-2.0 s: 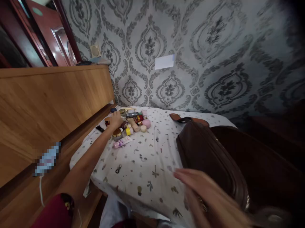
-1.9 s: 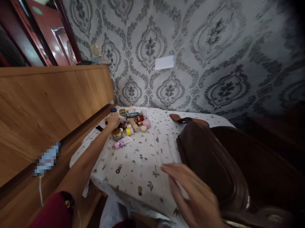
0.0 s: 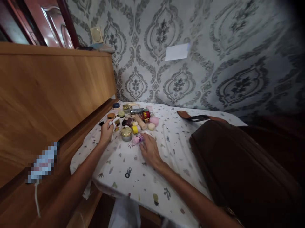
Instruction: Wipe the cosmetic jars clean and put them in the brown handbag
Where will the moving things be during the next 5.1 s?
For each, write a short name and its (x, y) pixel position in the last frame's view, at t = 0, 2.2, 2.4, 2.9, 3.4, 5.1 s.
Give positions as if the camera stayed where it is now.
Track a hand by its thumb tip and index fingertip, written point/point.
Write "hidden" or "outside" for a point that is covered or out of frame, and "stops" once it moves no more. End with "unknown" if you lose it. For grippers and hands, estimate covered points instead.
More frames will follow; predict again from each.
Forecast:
white wipe: (114, 122) (119, 125) (119, 125) (119, 125) (124, 121) (113, 113)

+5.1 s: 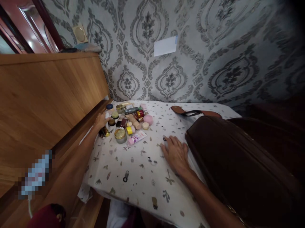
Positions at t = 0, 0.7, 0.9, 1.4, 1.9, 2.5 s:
white wipe: (107, 115) (137, 131) (144, 142) (103, 126) (120, 129) (152, 137)
red jar with rose-gold lid: hidden (141, 136) (148, 146) stops
left hand: (109, 117)/(107, 114) (142, 130)/(142, 128) (150, 141)/(151, 139) (103, 129)/(105, 123) (88, 138)/(90, 134) (153, 142)/(162, 138)
right hand: (164, 144)/(165, 139) (161, 144)/(161, 138) (153, 149)/(152, 136) (151, 154)/(150, 141) (149, 154)/(148, 141) outside

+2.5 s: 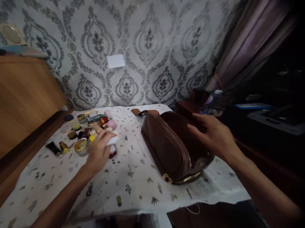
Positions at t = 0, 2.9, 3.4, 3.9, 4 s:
white wipe: (112, 139) (145, 148) (145, 148) (142, 147) (140, 146)
left hand: (110, 143)/(117, 137) (141, 146)/(140, 142) stops

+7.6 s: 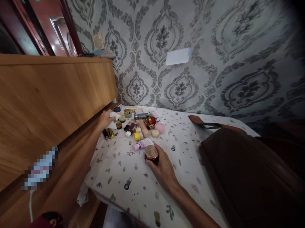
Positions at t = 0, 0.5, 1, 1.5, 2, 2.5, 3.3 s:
white wipe: (114, 116) (128, 127) (120, 143) (132, 128) (141, 117) hidden hidden
clear bottle with green cap: (142, 116) (142, 116) (142, 116) (142, 116) (147, 115) (137, 114) (132, 112)
left hand: (115, 117)/(114, 113) (127, 124)/(128, 121) (125, 136)/(125, 130) (130, 114)/(133, 110) (139, 115)/(139, 113) (134, 116)/(137, 115) (154, 120)/(155, 120)

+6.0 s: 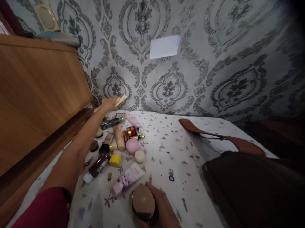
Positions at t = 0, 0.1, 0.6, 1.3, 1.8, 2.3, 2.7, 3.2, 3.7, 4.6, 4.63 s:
white wipe: hidden hidden (89, 144) hidden hidden hidden hidden (121, 218) (132, 200) (121, 215) (121, 214)
red jar with rose-gold lid: (144, 203) (145, 200) (141, 201) (143, 203) (144, 207) (146, 211) (138, 212) (140, 207) (140, 208) (143, 210) (143, 210)
cream-yellow tube: (121, 100) (124, 100) (110, 128) stops
left hand: (117, 109)/(116, 99) (116, 111)/(118, 99) (100, 126)/(106, 124) (102, 189)/(112, 177) outside/(169, 211) (137, 201)/(144, 183) (128, 188)/(129, 188) (126, 195)/(136, 193) (129, 196)/(133, 196) (126, 206)/(137, 196) (125, 204)/(135, 193)
right hand: (144, 213)/(144, 184) (144, 212)/(146, 184) (139, 212)/(142, 183) (138, 216)/(142, 185) (141, 225)/(139, 196) (135, 227)/(142, 182) outside/(137, 190) (132, 225)/(136, 189) (132, 222)/(137, 191) (133, 223)/(136, 199) (133, 222)/(136, 199)

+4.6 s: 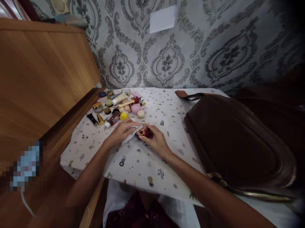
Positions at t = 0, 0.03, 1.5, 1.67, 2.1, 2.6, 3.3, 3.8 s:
white wipe: (132, 133) (132, 133) (130, 127) (132, 126) (138, 137) (143, 134) (135, 129) (138, 126)
red jar with rose-gold lid: (144, 131) (144, 131) (142, 131) (143, 130) (146, 130) (147, 132) (143, 131) (150, 127)
left hand: (135, 128)/(141, 126) (134, 128)/(140, 125) (134, 131)/(135, 129) (134, 132)/(132, 129) (140, 137)/(142, 137) (146, 132)/(148, 132) (136, 121)/(136, 122) (139, 122)/(138, 119)
right hand: (139, 135)/(140, 128) (139, 135)/(141, 128) (138, 138)/(142, 126) (139, 136)/(144, 126) (143, 135)/(145, 125) (145, 138)/(142, 123) (140, 138)/(142, 119) (143, 130)/(148, 117)

